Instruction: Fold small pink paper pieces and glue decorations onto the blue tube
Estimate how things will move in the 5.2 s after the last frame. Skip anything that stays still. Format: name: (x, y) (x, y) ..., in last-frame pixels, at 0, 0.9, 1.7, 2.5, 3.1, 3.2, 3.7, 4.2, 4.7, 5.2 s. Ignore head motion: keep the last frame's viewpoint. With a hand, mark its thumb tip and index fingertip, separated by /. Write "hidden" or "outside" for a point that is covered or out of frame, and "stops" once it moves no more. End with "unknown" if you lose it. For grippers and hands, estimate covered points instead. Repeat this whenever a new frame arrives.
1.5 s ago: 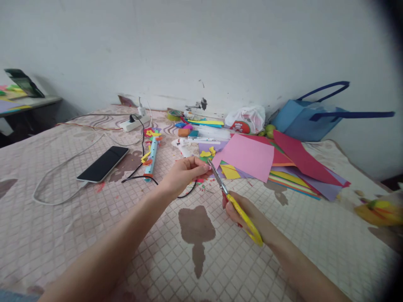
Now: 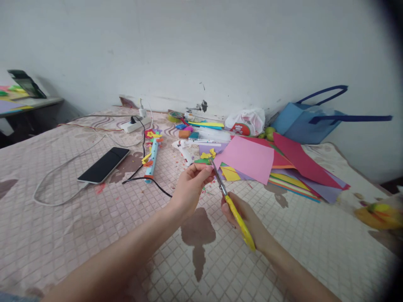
right hand: (218, 204)/(226, 210) (223, 205)/(231, 211) (222, 205)/(231, 214) (215, 202)/(219, 210) (212, 203)/(217, 210) (212, 202)/(216, 210) (212, 202)/(216, 209) (212, 202)/(219, 210) (214, 205)/(222, 212) (215, 204)/(225, 212)

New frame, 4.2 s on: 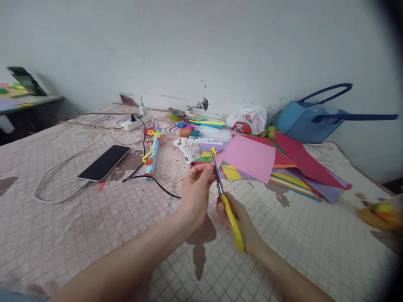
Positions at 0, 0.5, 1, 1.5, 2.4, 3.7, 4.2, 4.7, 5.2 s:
scissors with yellow and red handles: (225, 200) (228, 201) (228, 201) (229, 202) (240, 190) (250, 186) stops
small pink paper piece: (213, 165) (213, 166) (213, 166) (211, 166) (213, 171) (217, 193) stops
left hand: (213, 165)/(214, 169) (213, 165)/(212, 169) (214, 165)/(212, 169) (212, 165)/(211, 169) (213, 169)/(210, 173) (221, 193)/(217, 193) (219, 196)/(215, 197) unknown
right hand: (213, 201)/(220, 209) (215, 204)/(223, 211) (216, 203)/(226, 211) (217, 205)/(226, 212) (232, 193)/(240, 197) unknown

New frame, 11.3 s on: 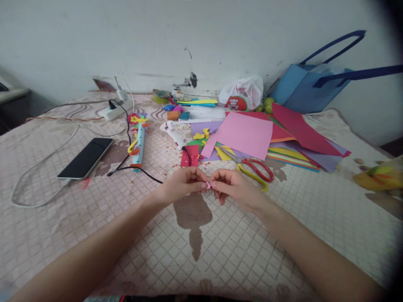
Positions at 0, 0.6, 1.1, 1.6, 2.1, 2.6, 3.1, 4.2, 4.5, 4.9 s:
left hand: (211, 187)/(208, 184) (210, 186)/(209, 184) (209, 184)/(210, 183) (208, 185)/(209, 183) (207, 185)/(208, 183) (209, 184)/(207, 181) (209, 184)/(205, 183) (208, 184)/(206, 180) (207, 182)/(203, 178) (206, 181)/(202, 176)
right hand: (209, 184)/(211, 187) (209, 185)/(211, 187) (209, 184)/(212, 186) (208, 185)/(211, 188) (209, 186)/(211, 187) (209, 184)/(211, 186) (208, 185)/(211, 186) (209, 184)/(209, 179) (214, 184)/(206, 186) (210, 181)/(210, 178)

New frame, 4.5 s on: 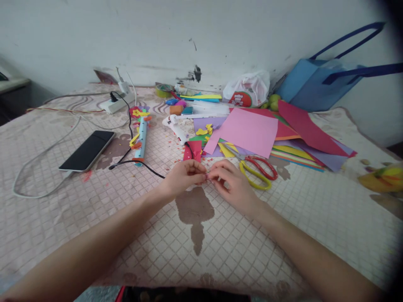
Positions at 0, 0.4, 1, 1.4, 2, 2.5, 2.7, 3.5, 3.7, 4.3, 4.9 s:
left hand: (210, 178)/(206, 174) (209, 177)/(205, 172) (214, 175)/(210, 181) (215, 180)/(209, 185) (214, 178)/(209, 184) (213, 176)/(209, 183) (214, 177)/(209, 184) (214, 177)/(209, 185) (215, 178)/(211, 185) (211, 179)/(208, 185) (208, 181)/(205, 186)
right hand: (217, 181)/(209, 182) (214, 177)/(213, 175) (211, 179)/(214, 184) (210, 182)/(213, 186) (211, 178)/(212, 185) (210, 179)/(213, 184) (209, 181)/(213, 186) (211, 184)/(213, 185) (212, 184)/(214, 183) (212, 182)/(213, 180) (212, 184)/(206, 183)

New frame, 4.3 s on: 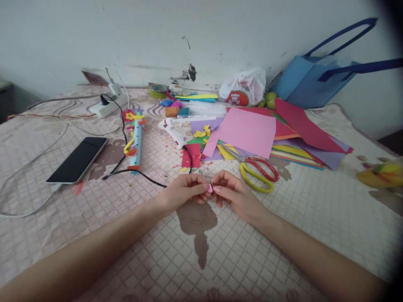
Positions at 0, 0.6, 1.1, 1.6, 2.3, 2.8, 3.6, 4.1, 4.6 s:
left hand: (213, 186)/(210, 191) (209, 188)/(207, 192) (208, 191)/(208, 195) (208, 195)/(209, 196) (208, 193)/(208, 197) (209, 194)/(208, 198) (208, 192)/(208, 197) (209, 193)/(208, 195) (211, 194)/(208, 197)
right hand: (214, 188)/(215, 186) (214, 191)/(208, 191) (214, 196)/(206, 197) (214, 196)/(207, 199) (214, 195)/(209, 199) (211, 193)/(209, 195) stops

